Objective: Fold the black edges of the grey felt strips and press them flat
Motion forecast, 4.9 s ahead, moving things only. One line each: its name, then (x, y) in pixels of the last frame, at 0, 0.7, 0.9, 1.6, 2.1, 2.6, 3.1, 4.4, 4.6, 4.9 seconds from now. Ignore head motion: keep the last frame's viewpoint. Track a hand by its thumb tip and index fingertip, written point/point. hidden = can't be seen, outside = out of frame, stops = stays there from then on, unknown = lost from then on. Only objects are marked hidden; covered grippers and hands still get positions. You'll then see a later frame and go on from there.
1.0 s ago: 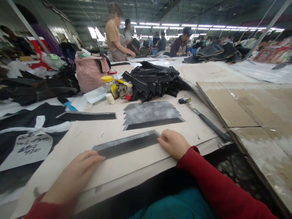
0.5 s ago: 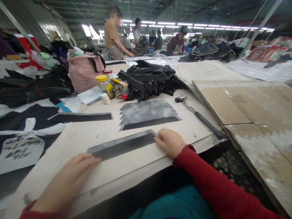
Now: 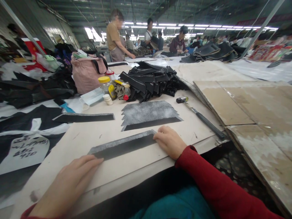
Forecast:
black felt strip with grey edge: (125, 145) (129, 145) (129, 144) (131, 145) (123, 146) (123, 148) (123, 147) (121, 146) stops
left hand: (97, 171)/(102, 162) (106, 154)/(107, 155) (122, 148)/(128, 145) (120, 150)/(123, 146) (156, 142)/(160, 139) (156, 142)/(159, 139) (154, 141)/(161, 129) (156, 141)/(157, 133) (155, 140)/(153, 128) (155, 140)/(154, 131)
right hand: (158, 139)/(155, 139) (165, 137)/(161, 136) (145, 145)/(141, 137) (166, 142)/(168, 131) (163, 140)/(162, 136) (163, 139)/(158, 136) (163, 141)/(158, 138) (173, 146)/(167, 144) (165, 136)/(162, 136) (157, 137)/(160, 137)

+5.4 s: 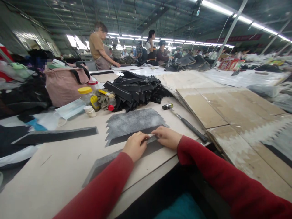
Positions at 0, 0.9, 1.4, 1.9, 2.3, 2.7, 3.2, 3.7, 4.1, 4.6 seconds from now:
black felt strip with grey edge: (120, 154) (121, 151) (142, 148) (140, 149) (136, 151) (135, 151) (131, 153) (127, 154) (124, 157) (126, 156)
left hand: (145, 141)/(150, 139) (145, 144)/(151, 143) (138, 143)/(145, 141) (138, 145)/(145, 144) (127, 145)/(133, 143) (126, 149)/(134, 149) (115, 150)/(123, 147) (110, 153)/(118, 149) (106, 155)/(115, 154) (108, 160)/(113, 144)
right hand: (160, 140)/(152, 136) (156, 143)/(154, 142) (156, 141)/(147, 138) (148, 145)/(148, 146) (145, 144)/(142, 142) (138, 148)/(138, 150) (134, 149)/(129, 148) (124, 153)/(126, 153) (123, 154)/(120, 156) (127, 160)/(122, 153)

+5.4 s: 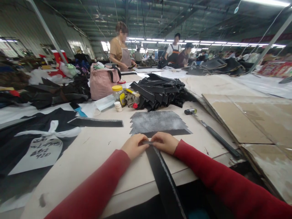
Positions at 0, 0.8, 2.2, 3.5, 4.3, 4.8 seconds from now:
black felt strip with grey edge: (164, 181) (165, 181) (166, 184) (170, 158) (177, 151) (178, 150)
left hand: (147, 145)/(148, 143) (142, 144)/(148, 144) (149, 147)/(155, 145) (146, 147)/(148, 146) (143, 143)/(145, 143) (141, 145)/(145, 147)
right hand: (153, 144)/(151, 143) (155, 144)/(151, 145) (160, 144)/(156, 144) (162, 150)/(157, 148) (154, 146)/(148, 145) (153, 147)/(149, 148)

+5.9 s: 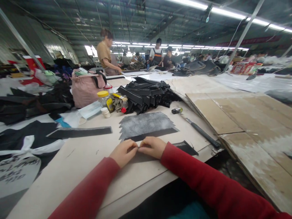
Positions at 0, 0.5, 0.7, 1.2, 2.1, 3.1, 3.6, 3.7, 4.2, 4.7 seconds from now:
black felt strip with grey edge: (153, 154) (147, 146) (147, 146) (149, 149) (149, 149) (148, 150) (149, 148) (150, 150) (149, 148) (153, 150)
small mallet with black handle: (194, 125) (194, 125) (192, 124) (188, 146) (177, 161) (191, 158) (180, 158) (167, 163) (162, 154) (188, 124)
left hand: (137, 148)/(137, 151) (123, 145)/(127, 146) (123, 141)/(128, 141) (139, 153)/(145, 147) (140, 153)/(145, 148) (140, 153)/(144, 147) (147, 164)/(151, 159) (148, 165)/(152, 161) (148, 167)/(153, 165) (142, 155)/(146, 144)
right hand: (140, 150)/(142, 149) (170, 125)/(166, 122) (195, 128)/(193, 124) (198, 160)/(191, 146) (190, 180)/(181, 161) (207, 179)/(199, 159) (192, 180)/(183, 159) (186, 182)/(176, 163) (177, 167)/(169, 153) (194, 130)/(192, 125)

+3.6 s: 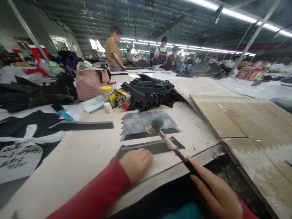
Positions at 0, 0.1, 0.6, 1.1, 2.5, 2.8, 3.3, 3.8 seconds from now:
black felt strip with grey edge: (151, 147) (151, 148) (151, 147) (154, 149) (134, 87) stops
small mallet with black handle: (182, 158) (169, 163) (165, 154) (191, 126) hidden (193, 129) stops
left hand: (148, 162)/(152, 158) (149, 163)/(153, 160) (149, 165)/(154, 163) (144, 153)/(148, 143) (140, 147)/(147, 144) (155, 136)/(158, 134) (157, 135)/(162, 132) (156, 127)/(158, 127)
right hand: (193, 181)/(186, 160) (187, 183)/(178, 163) (179, 167)/(171, 153) (197, 133)/(194, 127) (150, 84)/(148, 82) (159, 112)/(155, 111) (158, 114)/(153, 112) (160, 113)/(156, 110)

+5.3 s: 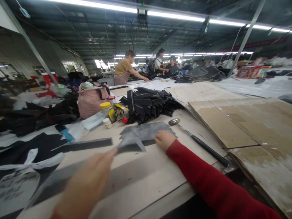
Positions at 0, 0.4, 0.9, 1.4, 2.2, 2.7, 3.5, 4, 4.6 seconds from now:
black felt strip with wide grey border: hidden (124, 177) (124, 177) (124, 177) (124, 177) (136, 166) (139, 173) stops
stiff black strip with thin grey edge: (83, 145) (83, 145) (81, 148) (80, 149) (80, 149) (80, 150) (131, 168) (139, 156) (142, 155)
right hand: (156, 138)/(158, 141) (153, 138)/(154, 142) (148, 156)/(151, 154) (139, 149)/(141, 151) unknown

